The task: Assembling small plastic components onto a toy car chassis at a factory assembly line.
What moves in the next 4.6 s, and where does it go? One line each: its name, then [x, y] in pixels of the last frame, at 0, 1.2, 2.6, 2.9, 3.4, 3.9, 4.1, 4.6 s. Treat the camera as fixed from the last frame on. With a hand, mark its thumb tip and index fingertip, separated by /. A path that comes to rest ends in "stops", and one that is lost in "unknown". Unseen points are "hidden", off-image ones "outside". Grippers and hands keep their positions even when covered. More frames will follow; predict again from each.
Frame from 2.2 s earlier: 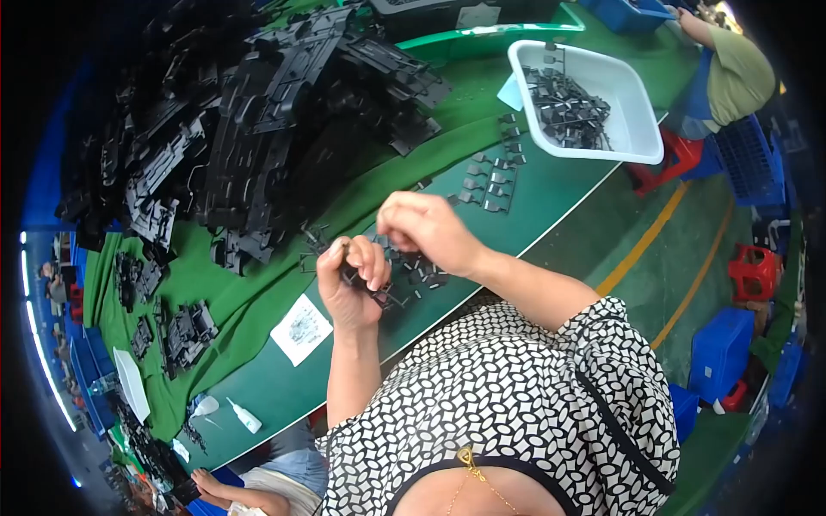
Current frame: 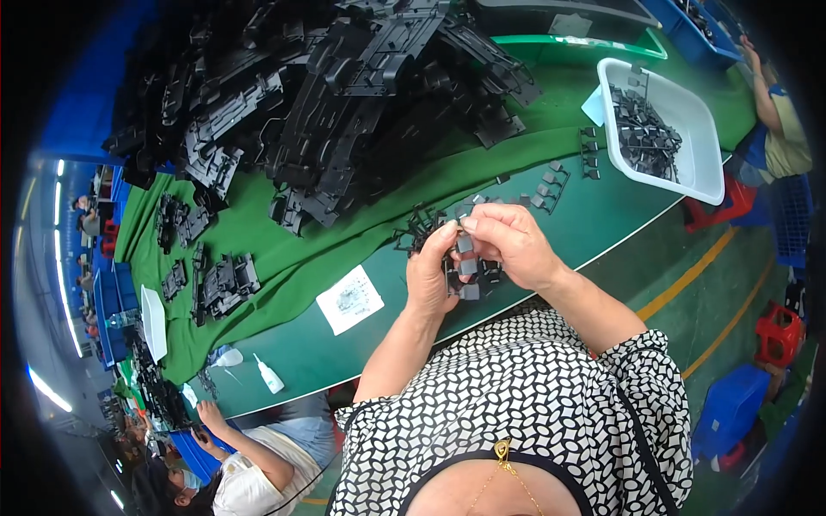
bunch of black plastic sprues: [445, 264] [416, 265] [431, 261] [439, 257] [431, 268] [409, 269] [420, 265] [425, 256]
sprue strip with small black tabs: [467, 262] [424, 261] [438, 260] [447, 253] [447, 267] [422, 275] [432, 270] hidden
left hand: [443, 227]/[461, 243] [395, 219]/[404, 250] [411, 214]/[421, 244] [425, 216]/[434, 235] [395, 212]/[415, 247] [374, 214]/[386, 252] [378, 209]/[393, 244] [395, 211]/[419, 233]
right hand: [471, 221]/[470, 246] [498, 172]/[508, 205] [482, 208]/[494, 229] [466, 220]/[467, 251] [458, 223]/[461, 253] [486, 192]/[497, 225] [468, 200]/[465, 213] [566, 197]/[579, 175]

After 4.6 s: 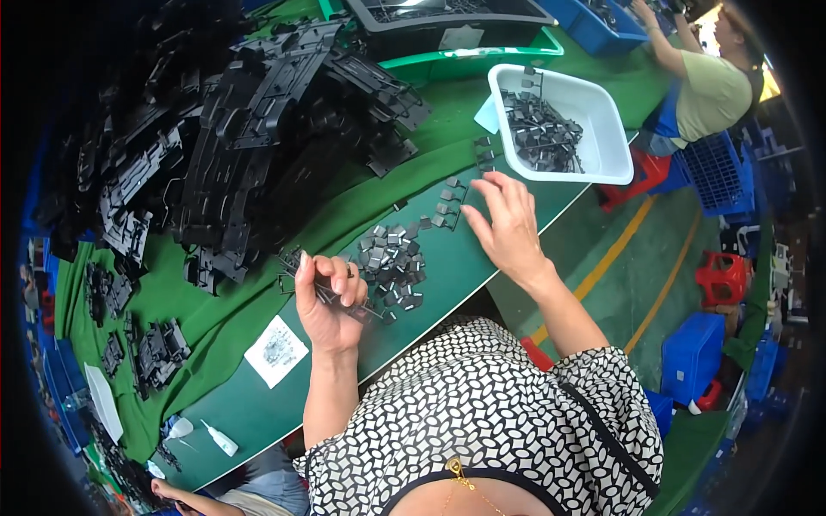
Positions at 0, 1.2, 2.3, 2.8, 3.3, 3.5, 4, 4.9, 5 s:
bunch of black plastic sprues: [336, 297] hidden [367, 288] [364, 291] [367, 296] [366, 300] [347, 289] [351, 287] [353, 285]
sprue strip with small black tabs: [449, 204] [436, 206] [367, 246] [373, 268] [379, 275] [380, 276] [346, 264] hidden hidden
sprue strip with small black tabs: [485, 156] [452, 191] [369, 252] [377, 275] [382, 283] [383, 287] [352, 273] hidden hidden
right hand: [468, 209]/[478, 185] [479, 202]/[465, 190] [385, 260]/[391, 251] [375, 250]/[385, 244] [369, 243]/[380, 271] [370, 256]/[380, 282] [386, 289]/[393, 302] outside outside

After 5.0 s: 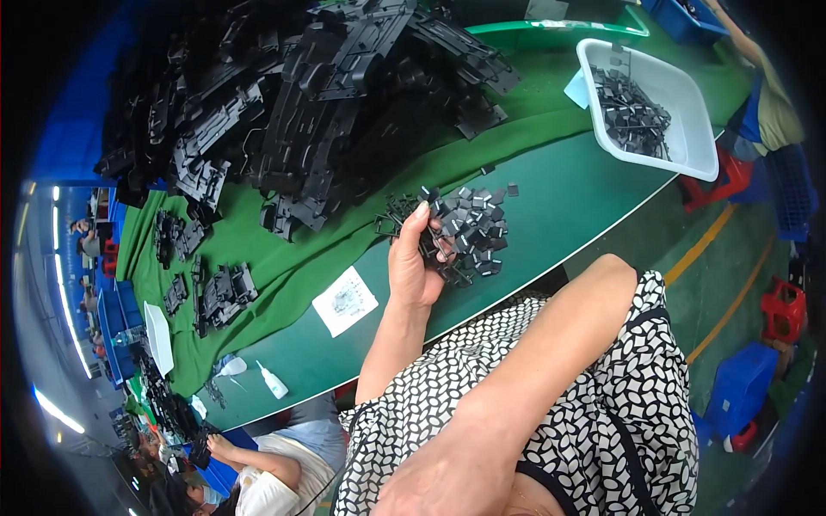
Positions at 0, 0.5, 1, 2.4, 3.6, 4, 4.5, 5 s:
bunch of black plastic sprues: [431, 245] [434, 249] [430, 252] [446, 271] [441, 259] [411, 252] [425, 246] [438, 252]
sprue strip with small black tabs: hidden hidden hidden [461, 263] [453, 247] [429, 242] [440, 241] hidden
left hand: [417, 205]/[427, 227] [425, 206]/[431, 223] [422, 211]/[433, 218] [432, 229]/[445, 249] [434, 221]/[446, 237] [379, 208]/[398, 233] [403, 204]/[417, 217] [437, 210]/[439, 214]
right hand: outside outside [466, 369]/[462, 368] [471, 214]/[476, 243] [448, 207]/[454, 241] [464, 184]/[463, 213] [445, 212]/[447, 246] [453, 208]/[455, 228]

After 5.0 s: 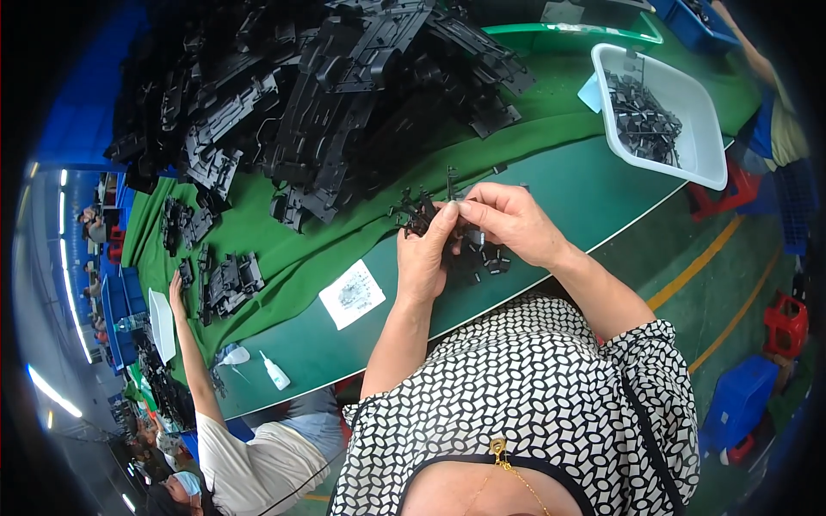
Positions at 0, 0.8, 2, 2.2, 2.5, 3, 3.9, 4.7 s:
bunch of black plastic sprues: [449, 248] [456, 253] [438, 242] [441, 244] [440, 246] [445, 250] [447, 257] [469, 255]
left hand: [449, 206]/[451, 210] [456, 213]/[466, 219] [426, 202]/[442, 211] [430, 200]/[447, 209] [431, 204]/[441, 216] [445, 208]/[447, 216] [438, 213]/[447, 218] [463, 209]/[478, 233]
right hand: [465, 204]/[466, 224] [471, 201]/[474, 232] [467, 197]/[468, 231] [454, 221]/[459, 233] [456, 213]/[459, 235] [467, 200]/[479, 220] [460, 199]/[454, 227] [478, 212]/[486, 233]

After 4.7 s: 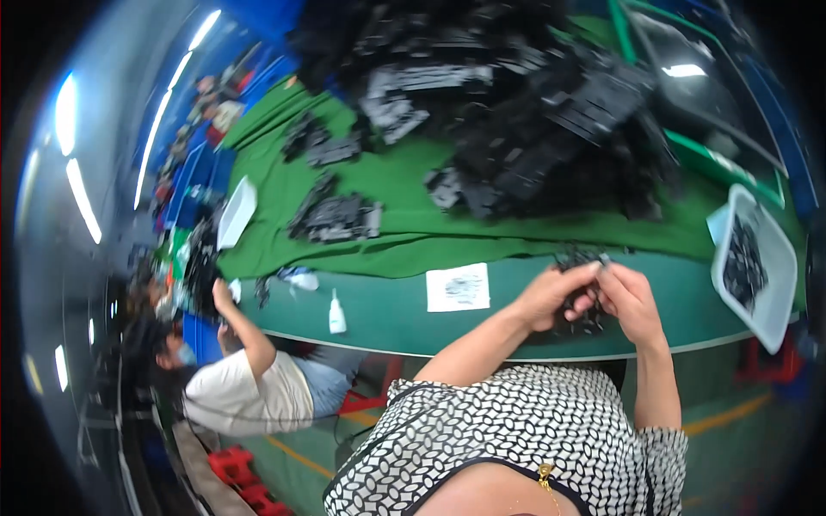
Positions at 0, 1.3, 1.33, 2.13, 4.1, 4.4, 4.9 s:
bunch of black plastic sprues: [577, 304] [564, 302] [564, 302] [538, 271] [670, 223] [761, 161] hidden
left hand: [591, 266]/[591, 291] [582, 269]/[578, 294] [584, 270]/[581, 293] [538, 235]/[543, 261] [563, 237]/[620, 218] [561, 245]/[609, 247] [572, 256]/[606, 256]
right hand: [600, 274]/[597, 293] [602, 258]/[589, 284] [602, 259]/[589, 286] [647, 238]/[634, 245] [677, 209]/[679, 191] [764, 145]/[766, 132] [755, 93]/[752, 93]

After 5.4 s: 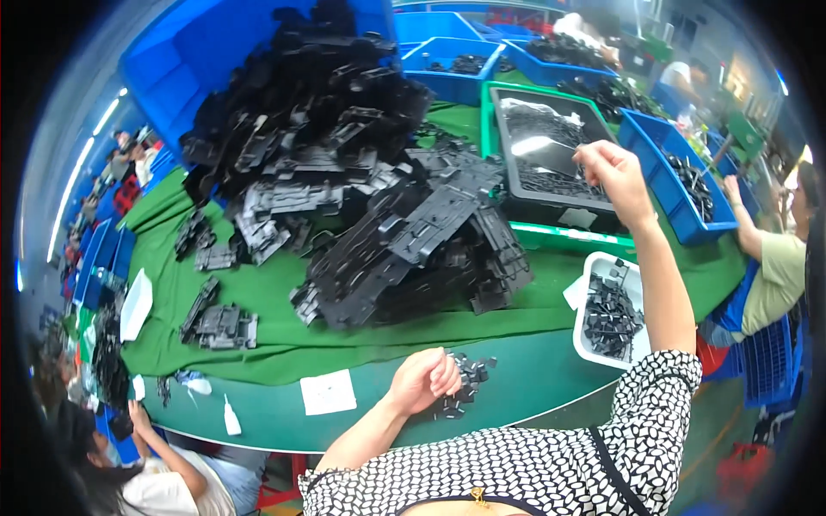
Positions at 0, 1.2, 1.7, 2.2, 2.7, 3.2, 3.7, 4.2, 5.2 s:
black toy car chassis: [435, 222] [399, 403] [377, 432] [375, 418] [346, 411] [311, 437] [310, 439] [415, 426] [417, 417]
small black plastic tab: hidden hidden hidden hidden hidden [488, 360] [496, 357] [498, 364] [463, 391]
left hand: [438, 349]/[432, 379] [328, 384]/[369, 375] [307, 420]/[355, 409] [293, 404]/[344, 390] [298, 422]/[341, 369] [267, 445]/[308, 401] [269, 447]/[313, 412] [385, 416]/[432, 428] [237, 421]/[227, 419]
right hand: [585, 157]/[580, 163] [446, 374]/[449, 377] [406, 366]/[405, 380] [442, 431]/[431, 416] [412, 436]/[394, 430] [498, 366]/[500, 357] [510, 361]/[503, 350] [501, 368]/[500, 352] [471, 396]/[466, 388]

